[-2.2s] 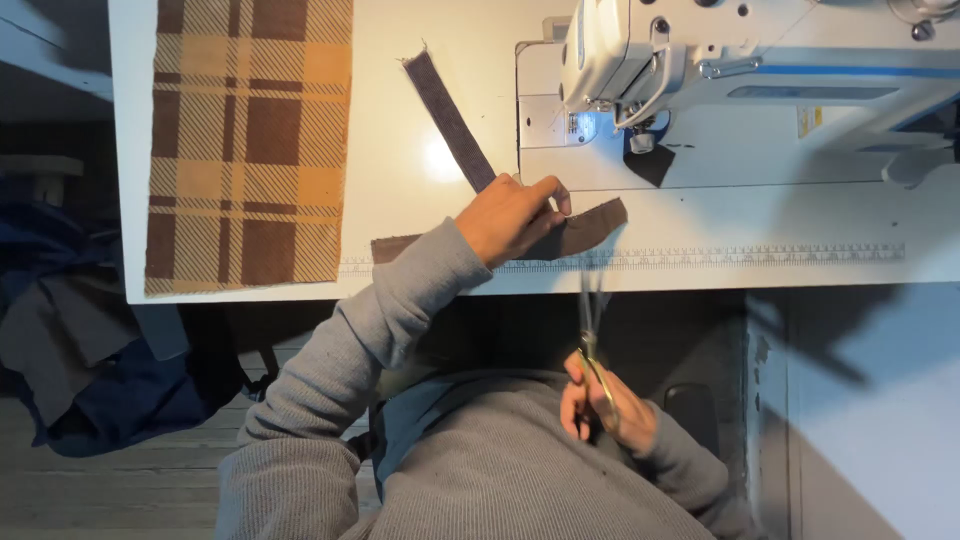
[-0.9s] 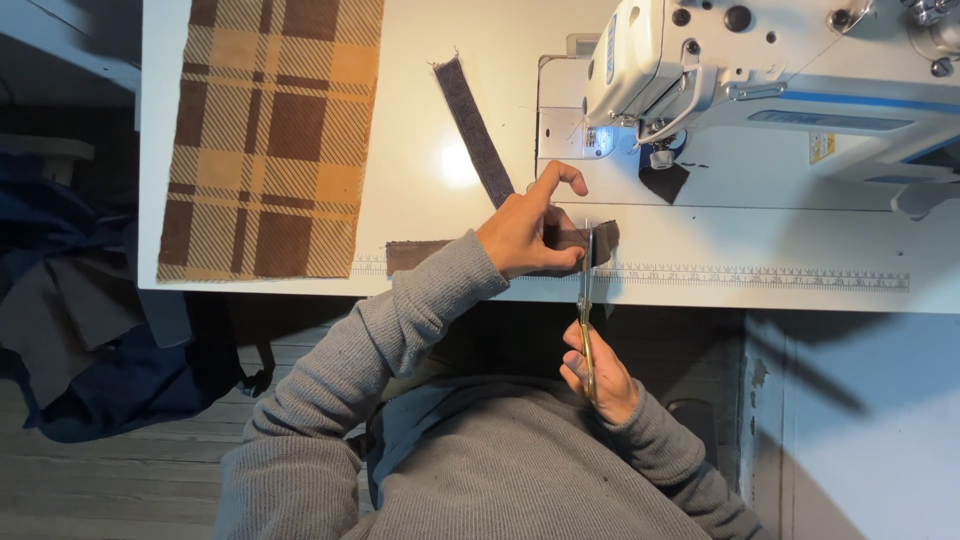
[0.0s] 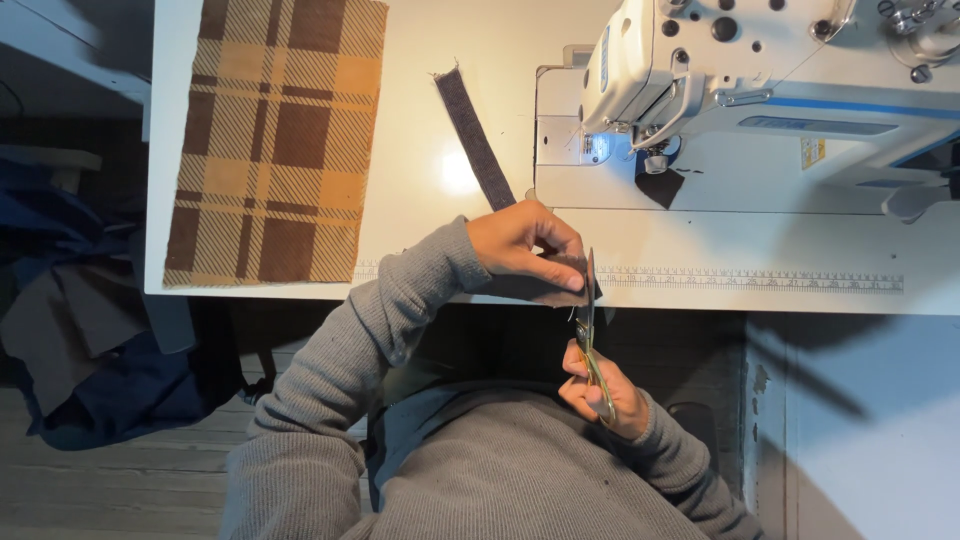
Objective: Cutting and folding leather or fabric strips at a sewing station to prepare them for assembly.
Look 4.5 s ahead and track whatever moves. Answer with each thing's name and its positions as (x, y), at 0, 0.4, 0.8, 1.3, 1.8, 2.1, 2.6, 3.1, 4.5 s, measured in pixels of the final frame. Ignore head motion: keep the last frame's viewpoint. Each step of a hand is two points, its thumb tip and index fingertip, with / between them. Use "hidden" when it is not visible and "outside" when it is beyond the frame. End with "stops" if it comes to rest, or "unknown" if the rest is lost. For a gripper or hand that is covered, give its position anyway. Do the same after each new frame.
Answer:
gold-handled scissors: (588, 339) (588, 336) (662, 329) (805, 285) (861, 284) (852, 279) (799, 225) (789, 198) (789, 198)
wide brown fabric strip: (525, 285) (527, 295) (541, 297) (549, 245) (583, 190) (583, 190) (583, 190) (490, 269) (523, 301)
dark angular fabric scrap: (658, 186) (658, 186) (658, 186) (658, 186) (716, 163) hidden hidden hidden hidden
short brown fabric offcut: hidden hidden hidden (705, 216) (757, 153) hidden hidden hidden hidden
left hand: (577, 286)/(576, 283) (575, 304)/(566, 291) (578, 299)/(581, 282) (609, 253)/(644, 203) (702, 254)/(729, 187) (761, 171)/(766, 112) (677, 305)/(708, 268) (443, 289)/(436, 253) (462, 271)/(448, 248)
right hand: (591, 393)/(587, 394) (592, 390)/(562, 356) (614, 379)/(612, 353) (728, 229)/(785, 251) (769, 287)/(810, 273) (800, 319)/(824, 298) (782, 269)/(817, 249) (671, 246)/(680, 219) (625, 326)/(621, 292)

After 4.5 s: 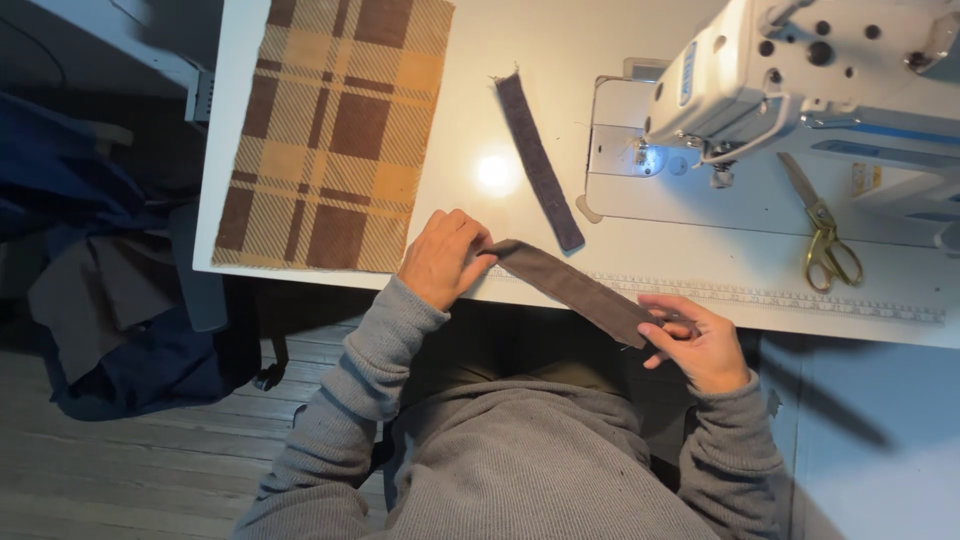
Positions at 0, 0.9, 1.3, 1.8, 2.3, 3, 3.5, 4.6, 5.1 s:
gold-handled scissors: (821, 219) (821, 219) (826, 205) (823, 207) (847, 293) (656, 384) (666, 375) (677, 374) (672, 369)
wide brown fabric strip: (567, 285) (686, 246) (738, 258) (739, 236) (754, 235) (751, 234) (770, 228) (769, 232) (778, 235)
left hand: (492, 262)/(481, 238) (641, 347)/(647, 341) (669, 346)/(671, 352) (662, 357)/(667, 343) (666, 356)/(667, 338) (661, 331)/(661, 327) (677, 329)/(669, 335) (674, 340)/(667, 344) (675, 343)/(667, 348)
right hand: (646, 331)/(644, 298) (667, 345)/(678, 324) (828, 259)/(833, 241) (810, 271)/(833, 246) (815, 331)/(867, 310) (638, 428)/(623, 418) (641, 421)/(631, 388) (639, 424)/(638, 410) (654, 406)/(634, 413)

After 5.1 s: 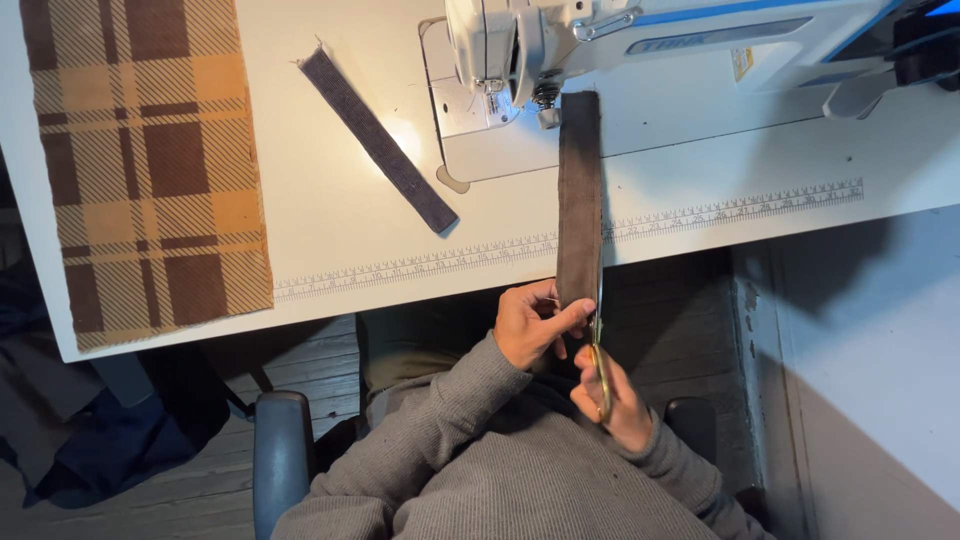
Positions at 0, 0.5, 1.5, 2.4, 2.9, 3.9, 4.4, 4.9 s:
gold-handled scissors: (597, 330) (601, 326) (612, 296) (609, 277) (614, 270) (610, 271) (609, 264) (638, 239)
wide brown fabric strip: (579, 202) (588, 202) (607, 190) (615, 184) (620, 193) (616, 193) (610, 191) (570, 203)
left hand: (586, 307)/(582, 312) (588, 305)/(588, 289) (606, 265)/(608, 170) (608, 259)/(617, 163) (606, 275)/(620, 175) (597, 282)/(616, 189) (590, 283)/(607, 193) (569, 278)/(569, 187)
right hand: (590, 371)/(579, 380) (591, 368)/(574, 355) (606, 348)/(594, 335) (601, 328)/(583, 302) (603, 323)/(579, 301) (605, 305)/(584, 271) (599, 300)/(577, 284) (622, 273)/(612, 288)

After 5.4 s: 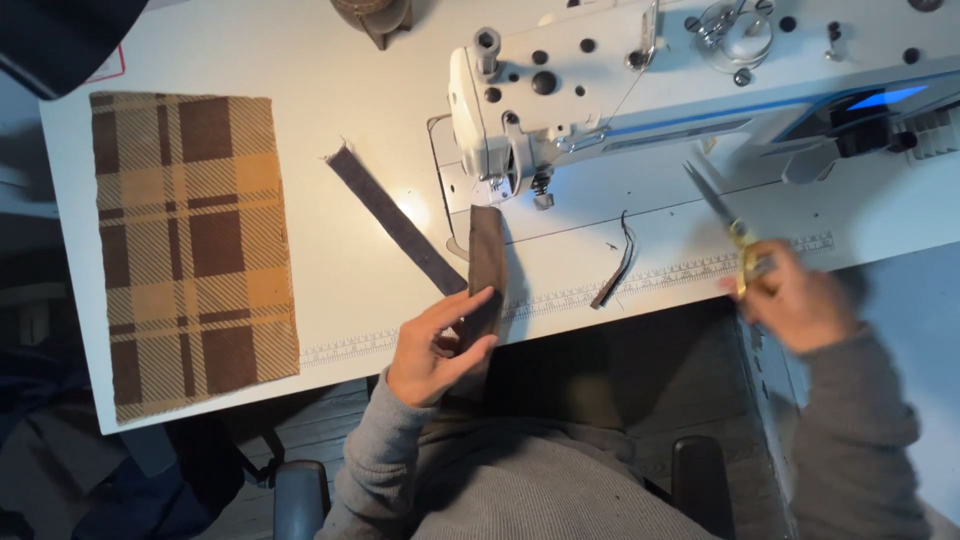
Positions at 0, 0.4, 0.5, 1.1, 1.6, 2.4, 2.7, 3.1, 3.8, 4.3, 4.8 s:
gold-handled scissors: (739, 234) (752, 176) stops
wide brown fabric strip: (483, 297) (442, 305) (435, 306) (369, 314) (348, 311) (326, 315) (320, 328) (332, 321) (338, 301) (351, 295) (352, 297)
left hand: (490, 342)/(487, 287) (454, 348)/(442, 297) (448, 350)/(435, 300) (396, 352)/(359, 304) (355, 395)/(320, 332) (357, 391)/(342, 383) (362, 409)/(333, 397) (365, 409)/(338, 397) (352, 395)/(344, 387) (355, 389)/(357, 380) (363, 390)/(365, 378)
right hand: (729, 286)/(740, 259) (683, 258)/(670, 229) (617, 303)/(595, 255) (539, 233)/(541, 228) (393, 403)/(379, 379) (398, 371)/(387, 365) (393, 372)/(384, 374) (399, 376)/(391, 374) (379, 384)/(371, 367) (400, 362)/(398, 347) (396, 371)/(388, 357)

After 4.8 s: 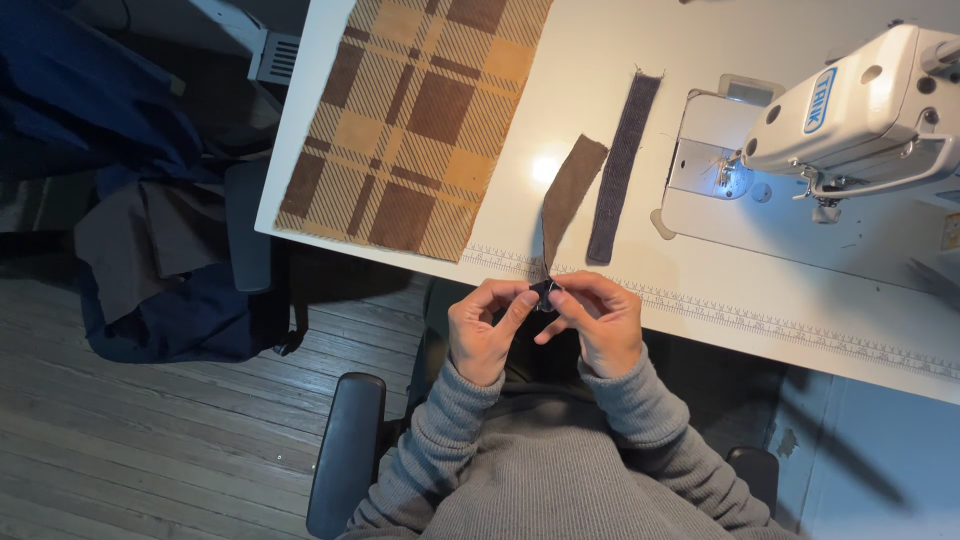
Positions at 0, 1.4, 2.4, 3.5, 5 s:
wide brown fabric strip: (559, 210) (676, 287) (693, 238) (740, 174) (787, 30)
left hand: (530, 300)/(530, 290) (689, 310)/(701, 267) (726, 147)/(725, 132) (726, 190)/(734, 121) (717, 154)/(741, 86)
right hand: (559, 298)/(555, 283) (707, 300)/(706, 255) (784, 322)/(757, 283) (734, 211)/(754, 181) (738, 180)/(759, 170)

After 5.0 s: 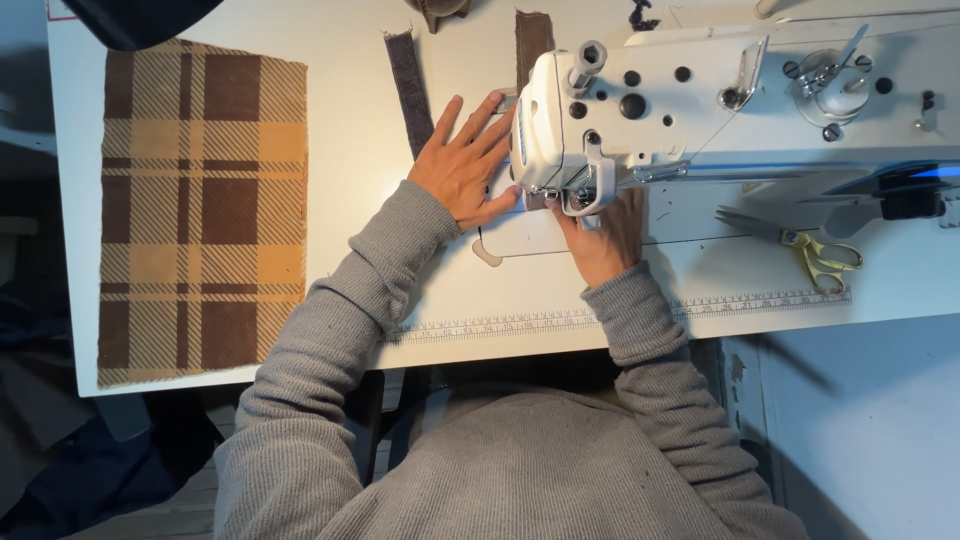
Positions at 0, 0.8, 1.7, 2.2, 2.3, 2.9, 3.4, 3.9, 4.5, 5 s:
wide brown fabric strip: (533, 60) (533, 45) (529, 40) (518, 38) (521, 39) (523, 42) (523, 37) stops
left hand: (519, 192)/(519, 120) (519, 191)/(519, 119) (520, 190)/(518, 133) (507, 180)/(513, 129) (508, 179)/(512, 131) (513, 187)/(521, 133) (512, 181)/(515, 128) (518, 171)/(522, 108) (516, 165)/(519, 101) (517, 164)/(520, 99)
right hand: (552, 206)/(568, 190) (553, 202)/(570, 176) (578, 193)/(583, 180) (691, 216)/(714, 203) (724, 221)/(778, 198) (744, 234)/(776, 214) (748, 238)/(810, 210) (746, 240)/(807, 212) (743, 238)/(790, 221) (735, 240)/(810, 216)

